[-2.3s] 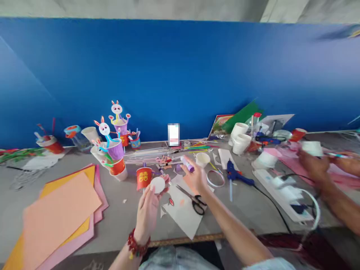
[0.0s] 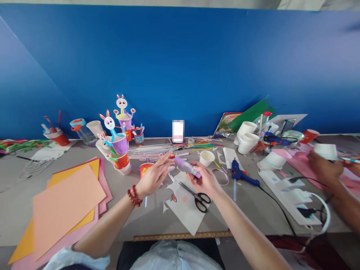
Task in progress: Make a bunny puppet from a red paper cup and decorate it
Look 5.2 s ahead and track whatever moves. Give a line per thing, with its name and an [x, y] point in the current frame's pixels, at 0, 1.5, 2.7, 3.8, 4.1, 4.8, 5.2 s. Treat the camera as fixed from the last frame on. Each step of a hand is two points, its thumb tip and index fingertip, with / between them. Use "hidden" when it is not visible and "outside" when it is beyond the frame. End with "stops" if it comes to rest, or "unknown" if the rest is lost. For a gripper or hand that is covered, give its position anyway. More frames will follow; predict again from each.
purple glue stick: [187, 167] [185, 160] stops
purple glue stick cap: [179, 161] [186, 155] stops
round white paper bunny face: hidden [164, 182] [168, 184] [175, 190] [176, 190] [179, 196] [180, 197]
small paper bunny ear: [174, 198] hidden [182, 183] [181, 190] [182, 192] [185, 186] [186, 185]
left hand: [169, 171]/[176, 169] [163, 184]/[168, 179] [166, 189]/[170, 175] [169, 189]/[172, 191] [174, 188]/[172, 190] [176, 193]/[173, 196] [177, 195]/[174, 199]
right hand: [192, 167]/[188, 167] [176, 194]/[174, 191] [184, 184]/[186, 184] [181, 190]/[185, 194] [184, 191]/[188, 195] [187, 185]/[188, 187] [188, 185]/[190, 187]

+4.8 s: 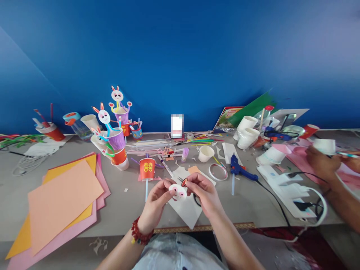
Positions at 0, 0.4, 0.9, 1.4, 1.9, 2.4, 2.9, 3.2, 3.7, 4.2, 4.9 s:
small paper bunny ear: [184, 182] [185, 182] [184, 182] [182, 182] [181, 182] [181, 182] [180, 181] [180, 181] [180, 181] [177, 180] [171, 178]
right hand: [186, 181]/[187, 183] [188, 181]/[189, 184] [186, 181]/[188, 184] [184, 182]/[187, 184] [184, 181]/[186, 185] [183, 181]/[185, 185] [181, 185]/[182, 183] [180, 186]/[182, 179] [180, 185]/[183, 178] [185, 181]/[184, 176] [186, 193]/[183, 193]

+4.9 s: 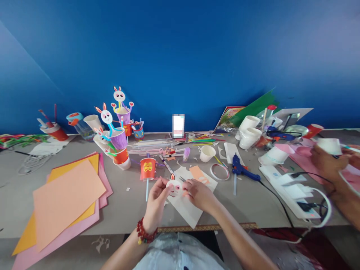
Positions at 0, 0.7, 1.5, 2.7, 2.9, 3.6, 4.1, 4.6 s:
round white paper bunny face: [174, 188] [180, 197] [183, 197] [182, 193] [182, 192] stops
small paper bunny ear: [173, 177] [176, 187] [182, 187] [180, 180] stops
left hand: [172, 184]/[170, 187] [177, 193]/[176, 195] [180, 194]/[180, 196] [180, 187]/[177, 192] stops
right hand: [188, 193]/[184, 193] [192, 187]/[187, 190] [192, 178]/[186, 175] [188, 180]/[191, 187] [188, 181]/[191, 188] [188, 181]/[192, 188] [187, 180]/[190, 187] [187, 180]/[189, 186]

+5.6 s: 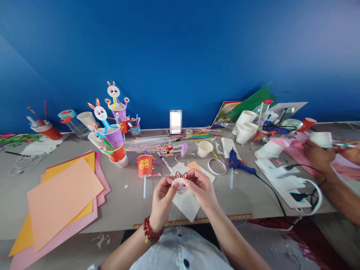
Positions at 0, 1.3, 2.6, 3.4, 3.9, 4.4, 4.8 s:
round white paper bunny face: [179, 186] [179, 191] [176, 173] [179, 171] [187, 167] [183, 181] [182, 181]
small paper bunny ear: [178, 175] [176, 179] [174, 162] [177, 161] [187, 157] [185, 171] [180, 171]
small paper bunny ear: [184, 175] [183, 179] [180, 162] [183, 161] [193, 158] [189, 172] [186, 169]
red paper cup with straws: [145, 165] [145, 165] [145, 165] [147, 168] [160, 178] [165, 185] [168, 194]
left hand: [177, 181]/[175, 187] [175, 184]/[175, 188] [166, 166]/[167, 168] [148, 171]/[132, 156] [160, 184]/[142, 164] [169, 193]/[141, 164] [168, 190]/[160, 162]
right hand: [182, 179]/[185, 181] [180, 181]/[182, 185] [178, 166]/[181, 170] [181, 167]/[182, 169] [189, 163]/[188, 165] [186, 174]/[185, 174] [184, 175]/[185, 175]

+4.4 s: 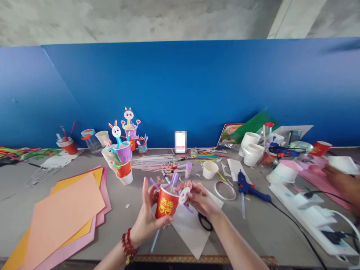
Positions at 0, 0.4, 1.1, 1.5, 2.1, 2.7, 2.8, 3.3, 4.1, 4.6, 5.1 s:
round white paper bunny face: [184, 196] [183, 196] [185, 184] [186, 182] [191, 208] [190, 210] [188, 209] [185, 209] stops
small paper bunny ear: [186, 185] [182, 186] [183, 174] [183, 172] [186, 198] [184, 199] [183, 198] [180, 199] stops
small paper bunny ear: [190, 187] [187, 185] [188, 174] [188, 172] [192, 197] [189, 199] [188, 198] [185, 198] [185, 201] stops
red paper cup with straws: [167, 204] [170, 215] [173, 205] [165, 200] [162, 203] [162, 204] [162, 204] [158, 203] [161, 206] [158, 201] [160, 206]
left hand: [171, 215]/[145, 179] [170, 210]/[163, 180] [164, 181]/[175, 184] [165, 180]/[168, 184] [165, 183]/[165, 179] [162, 180]/[166, 180] [163, 182]/[167, 180] [163, 182]/[165, 182] [166, 187]/[170, 186] [161, 179]/[166, 184] [167, 184]/[167, 185]
right hand: [188, 193]/[188, 193] [187, 193]/[189, 194] [188, 184]/[190, 185] [189, 182]/[190, 182] [193, 208]/[194, 206] [192, 209]/[192, 206] [191, 208]/[190, 206] [190, 208]/[188, 207] [199, 182]/[198, 177] [189, 166]/[188, 169] [187, 172]/[187, 177]

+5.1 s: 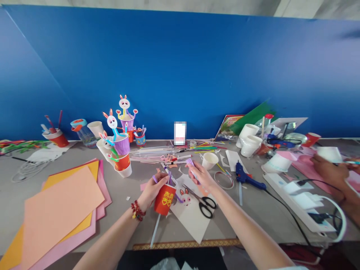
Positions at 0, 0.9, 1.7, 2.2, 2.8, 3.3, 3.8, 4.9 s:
purple glue stick: [192, 170] [186, 179] [185, 174] [204, 178] [211, 181] [202, 188] [200, 204] [187, 169]
purple glue stick cap: [190, 163] [181, 173] [179, 171] [178, 170] [177, 169] [177, 169] hidden hidden
red paper cup with straws: [165, 200] [167, 204] [167, 204] [167, 204] [167, 204] [166, 206] [180, 222] [161, 196]
left hand: [169, 176]/[169, 177] [183, 176]/[187, 168] [180, 167]/[179, 170] [179, 169]/[179, 168] [158, 176]/[150, 165] [165, 190]/[150, 165] [163, 196]/[173, 178] [172, 175]/[178, 175]
right hand: [189, 164]/[188, 169] [186, 184]/[179, 162] [183, 179]/[179, 162] [202, 181]/[198, 174] [201, 182]/[205, 183] [190, 186]/[186, 179] [188, 201]/[185, 198] [187, 172]/[187, 166]

